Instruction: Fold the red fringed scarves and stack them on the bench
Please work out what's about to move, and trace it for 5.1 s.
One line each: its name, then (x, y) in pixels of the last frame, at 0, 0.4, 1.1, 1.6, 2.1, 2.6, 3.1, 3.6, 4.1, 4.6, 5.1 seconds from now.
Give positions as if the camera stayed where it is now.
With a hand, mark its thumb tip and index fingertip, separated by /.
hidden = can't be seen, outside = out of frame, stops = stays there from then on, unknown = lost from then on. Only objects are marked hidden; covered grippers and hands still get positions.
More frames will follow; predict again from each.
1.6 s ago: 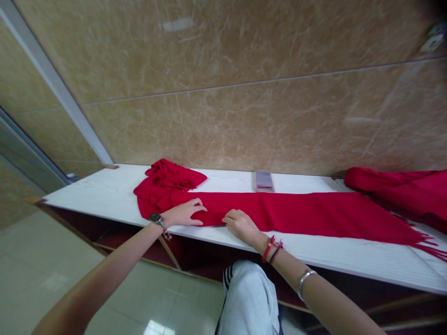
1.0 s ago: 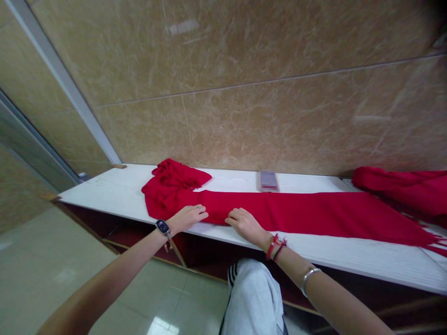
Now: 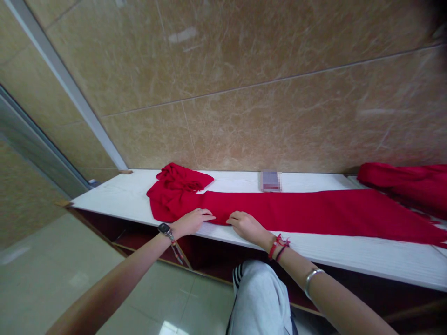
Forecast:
left hand: (202, 220)/(216, 219) (205, 215)/(218, 215) (206, 218)/(216, 208) (213, 204)/(215, 199) (216, 205)/(220, 197) (219, 207)/(224, 200) (220, 194)/(222, 192) (217, 210)/(216, 208) (202, 212)/(207, 214) (198, 217)/(204, 218) (194, 214)/(199, 214)
right hand: (233, 225)/(227, 225) (233, 223)/(226, 223) (233, 223)/(229, 224) (233, 223)/(229, 224) (233, 223)/(229, 224) (234, 223)/(223, 219) (227, 220)/(225, 220) (227, 220)/(226, 222) (225, 220)/(223, 219) (222, 222)/(220, 221) (221, 223)/(221, 224)

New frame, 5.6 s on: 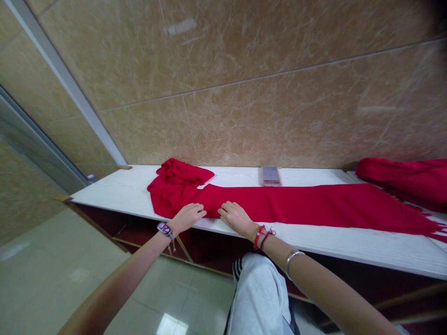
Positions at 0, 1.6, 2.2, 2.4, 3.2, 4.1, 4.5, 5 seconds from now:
red fringed scarf: (268, 204) (263, 204) (235, 177) (265, 171) (319, 198) (236, 201) (241, 200) (252, 200)
left hand: (200, 215)/(204, 216) (220, 189)/(218, 188) (231, 158)/(232, 156) (267, 141)/(267, 139) (331, 174)/(325, 163) (179, 183)/(182, 180) (216, 203)/(219, 194) (222, 195)/(224, 187)
right hand: (222, 216)/(222, 216) (218, 217)/(218, 217) (244, 189)/(240, 190) (298, 175)/(290, 177) (404, 198)/(386, 191) (298, 208)/(291, 198) (343, 215)/(330, 208) (332, 201)/(327, 191)

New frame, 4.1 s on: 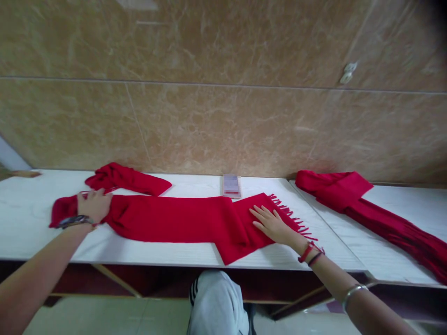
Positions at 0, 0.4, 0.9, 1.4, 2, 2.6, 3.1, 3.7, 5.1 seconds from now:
red fringed scarf: (196, 220) (202, 216) (213, 218) (215, 213) (223, 217) (202, 215) (196, 215) stops
left hand: (120, 201)/(126, 196) (172, 223)/(177, 210) (179, 215)/(183, 204) (218, 230)/(222, 217) (218, 229)/(223, 217) (221, 223)/(230, 218) (226, 225)/(230, 226) (223, 232)/(231, 233) (228, 233)/(230, 230)
right hand: (256, 223)/(250, 211) (290, 224)/(280, 217) (282, 212)/(278, 202) (248, 234)/(241, 224) (254, 229)/(240, 224) (247, 225)/(238, 222) (244, 226)/(242, 227) (242, 235)/(243, 237) (237, 237)/(236, 238)

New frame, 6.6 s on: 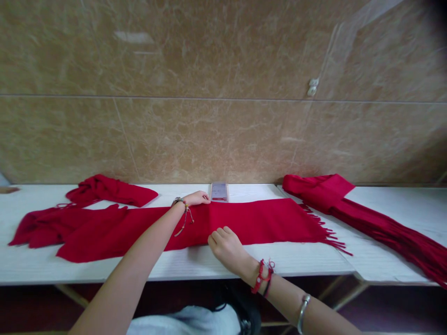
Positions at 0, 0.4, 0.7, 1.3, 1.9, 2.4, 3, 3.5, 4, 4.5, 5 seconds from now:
red fringed scarf: (196, 226) (205, 212) (225, 222) (210, 220) (205, 218) (185, 224) stops
left hand: (211, 204)/(209, 204) (229, 178)/(227, 179) (266, 169)/(266, 168) (287, 193)/(288, 192) (279, 198)/(279, 193) (272, 214)/(267, 203) (271, 216)/(265, 204) (271, 217)/(260, 203) stops
right hand: (212, 240)/(212, 246) (246, 216)/(246, 222) (302, 201)/(300, 207) (325, 227)/(321, 229) (302, 201)/(298, 199) unknown

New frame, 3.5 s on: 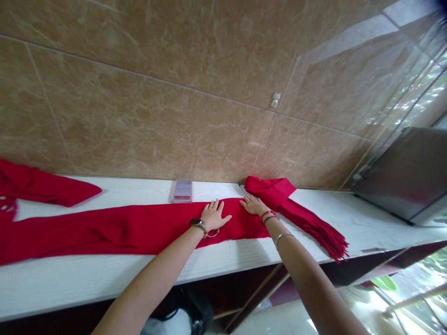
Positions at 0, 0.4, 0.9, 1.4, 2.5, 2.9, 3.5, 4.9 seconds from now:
red fringed scarf: (140, 229) (139, 229) (138, 228) (138, 228) (138, 227) (140, 228) (151, 227) (158, 229)
left hand: (232, 216)/(223, 203) (232, 217)/(223, 203) (231, 216)/(223, 203) (231, 217)/(223, 203) (228, 224)/(224, 208) (196, 246)/(210, 235) (196, 241)/(205, 234) (206, 238)/(214, 239)
right hand: (241, 201)/(241, 196) (244, 219)/(238, 212) (239, 209)/(235, 200) (249, 206)/(246, 199) (231, 226)/(228, 214) (227, 238)/(219, 223) (230, 232)/(227, 238) (254, 232)/(247, 232)

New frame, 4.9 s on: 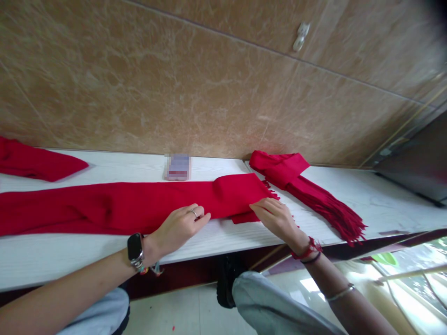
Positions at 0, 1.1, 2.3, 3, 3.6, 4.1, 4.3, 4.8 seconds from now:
red fringed scarf: (143, 207) (142, 209) (149, 210) (140, 210) (138, 208) (143, 208) (135, 209) (132, 208)
left hand: (200, 218)/(209, 218) (226, 231)/(232, 223) (231, 209)/(226, 191) (232, 211)/(224, 191) (232, 209)/(224, 191) (232, 209)/(225, 191) (232, 210)/(225, 190) (227, 211)/(222, 192)
right hand: (255, 211)/(247, 211) (257, 221)/(248, 221) (240, 208)/(235, 193) (234, 188)/(229, 181) (238, 187)/(235, 176) (263, 191)/(263, 183) (248, 197)/(245, 183) (259, 201)/(255, 191)

